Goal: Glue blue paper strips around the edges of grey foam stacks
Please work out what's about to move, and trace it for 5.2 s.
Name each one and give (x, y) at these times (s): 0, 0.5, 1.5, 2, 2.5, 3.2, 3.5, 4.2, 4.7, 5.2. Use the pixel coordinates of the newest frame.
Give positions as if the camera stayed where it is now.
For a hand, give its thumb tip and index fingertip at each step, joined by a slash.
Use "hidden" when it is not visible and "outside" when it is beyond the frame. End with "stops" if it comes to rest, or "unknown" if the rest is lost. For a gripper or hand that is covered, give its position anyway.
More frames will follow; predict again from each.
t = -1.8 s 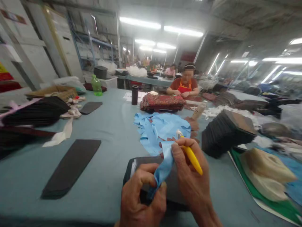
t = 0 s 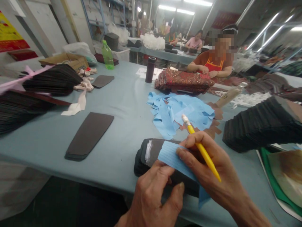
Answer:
blue paper strip: (184, 165) (174, 159) (167, 159) (167, 159) (167, 158) (168, 158) (167, 158) (167, 158) (168, 159) (180, 155)
yellow-handled glue brush: (201, 148) (182, 140) (171, 141) (171, 141) (169, 141) (170, 140) (170, 141) (170, 141) (175, 145) (222, 149)
left hand: (175, 180)/(182, 175) (173, 187)/(176, 176) (167, 188)/(171, 178) (167, 188)/(171, 177) (168, 188)/(170, 177) (153, 176)/(158, 170) (150, 168)/(154, 159) (148, 151)/(153, 149) (149, 152)/(153, 152) (151, 156)/(153, 153)
right hand: (178, 148)/(186, 150) (166, 145)/(171, 145) (158, 148)/(162, 146) (158, 148)/(162, 146) (159, 148)/(161, 148) (158, 147)/(161, 146) (159, 147)/(161, 146) (159, 147)/(161, 146) (162, 151)/(164, 151) (203, 152)/(208, 153)

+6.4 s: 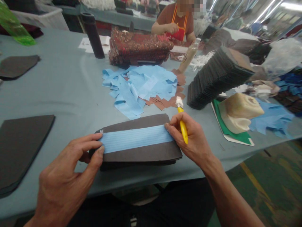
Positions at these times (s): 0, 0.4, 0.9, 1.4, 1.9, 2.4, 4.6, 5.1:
blue paper strip: (137, 138) (138, 138) (142, 136) (145, 137) (147, 139) (148, 139) (147, 134) (147, 134)
yellow-handled glue brush: (182, 122) (181, 122) (197, 115) (169, 125) (167, 137) (167, 136) (182, 134) (179, 133)
grey foam sheet: (20, 148) (20, 148) (20, 148) (20, 148) (20, 148) (20, 148) (24, 149) (33, 149)
left hand: (102, 149)/(101, 146) (103, 148)/(101, 147) (102, 148)/(102, 147) (98, 151)/(100, 152) (100, 150)/(100, 150) (100, 151)/(100, 151) (21, 155)/outside outside
right hand: (166, 126)/(171, 127) (166, 126)/(171, 128) (182, 123)/(183, 123) (149, 136)/(152, 133) (149, 152)/(153, 135) (148, 152)/(152, 136) (157, 148)/(163, 138) (159, 146)/(164, 137)

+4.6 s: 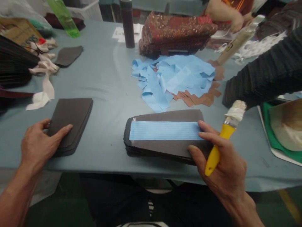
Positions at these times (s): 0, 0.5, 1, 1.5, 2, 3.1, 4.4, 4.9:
yellow-handled glue brush: (225, 136) (219, 133) (223, 135) (224, 135) (232, 134) (260, 138) (220, 148) (217, 146)
grey foam sheet: (71, 122) (76, 124) (87, 122) (66, 108) hidden (174, 128) (163, 127) (162, 130)
left hand: (70, 127)/(51, 123) (56, 124)/(46, 121) (78, 121)/(68, 120) (55, 109)/(46, 106) unknown
right hand: (188, 145)/(197, 136) (192, 143)/(198, 134) (190, 145)/(195, 132) (191, 141)/(198, 132) (201, 138)/(209, 129) (263, 140)/(252, 131) (239, 157)/(214, 141) (240, 157)/(215, 139)

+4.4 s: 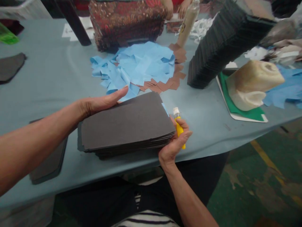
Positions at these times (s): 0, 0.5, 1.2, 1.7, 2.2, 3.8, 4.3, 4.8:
yellow-handled glue brush: (180, 128) (179, 128) (180, 131) (180, 137) (181, 137) (175, 121) (170, 122) hidden
grey foam sheet: (128, 124) (131, 126) (141, 122) (138, 123) (139, 122) (132, 123) (130, 122) hidden
stack of grey foam sheets: (130, 140) (131, 141) (141, 137) (141, 137) (141, 137) (135, 138) (133, 137) hidden
right hand: (193, 132)/(177, 123) (195, 132)/(178, 121) (194, 130)/(178, 123) (192, 129)/(175, 125) (189, 128)/(176, 124) (173, 125)/(174, 114) (165, 129)/(166, 111) unknown

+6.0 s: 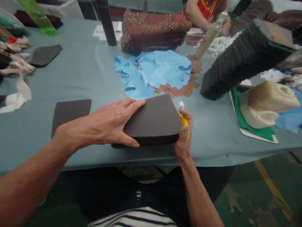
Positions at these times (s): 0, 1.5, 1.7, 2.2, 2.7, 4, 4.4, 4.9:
yellow-handled glue brush: (184, 120) (180, 121) (174, 118) (173, 118) (173, 119) (173, 120) (225, 113) (224, 107)
stack of grey foam sheets: (147, 133) (141, 131) stops
left hand: (139, 146)/(147, 103) (136, 142)/(145, 105) (136, 142)/(146, 105) (147, 143)/(152, 118) (151, 134)/(153, 120) (154, 141)/(155, 121) (152, 138)/(155, 121) (152, 136)/(155, 121)
right hand: (184, 126)/(179, 112) (162, 123)/(161, 119) (158, 124)/(157, 122) (158, 125)/(157, 123) (155, 128)/(156, 124) (156, 127)/(154, 123) (238, 108)/(207, 103) (241, 89)/(217, 104)

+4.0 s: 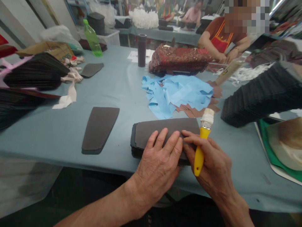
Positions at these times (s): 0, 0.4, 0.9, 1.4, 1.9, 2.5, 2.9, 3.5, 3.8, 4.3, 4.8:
yellow-handled glue brush: (202, 141) (265, 145) (259, 139) (255, 132) (249, 133) (242, 128) (254, 128) (257, 134) (251, 134) (250, 133) (248, 135)
left hand: (178, 158)/(181, 137) (176, 154)/(181, 138) (177, 152)/(181, 138) (178, 152)/(181, 138) (179, 152)/(181, 137) (178, 152)/(182, 137) (178, 152)/(181, 137) (178, 153)/(180, 137) (177, 155)/(180, 137) (179, 153)/(181, 136) (180, 152)/(181, 136)
right hand: (183, 144)/(182, 140) (280, 144)/(242, 132) (280, 125)/(250, 134) (269, 119)/(244, 129) (257, 121)/(236, 129) (248, 116)/(230, 125) (262, 116)/(239, 125) (264, 122)/(242, 130) (260, 121)/(237, 133) (256, 120)/(236, 132) (253, 120)/(234, 133)

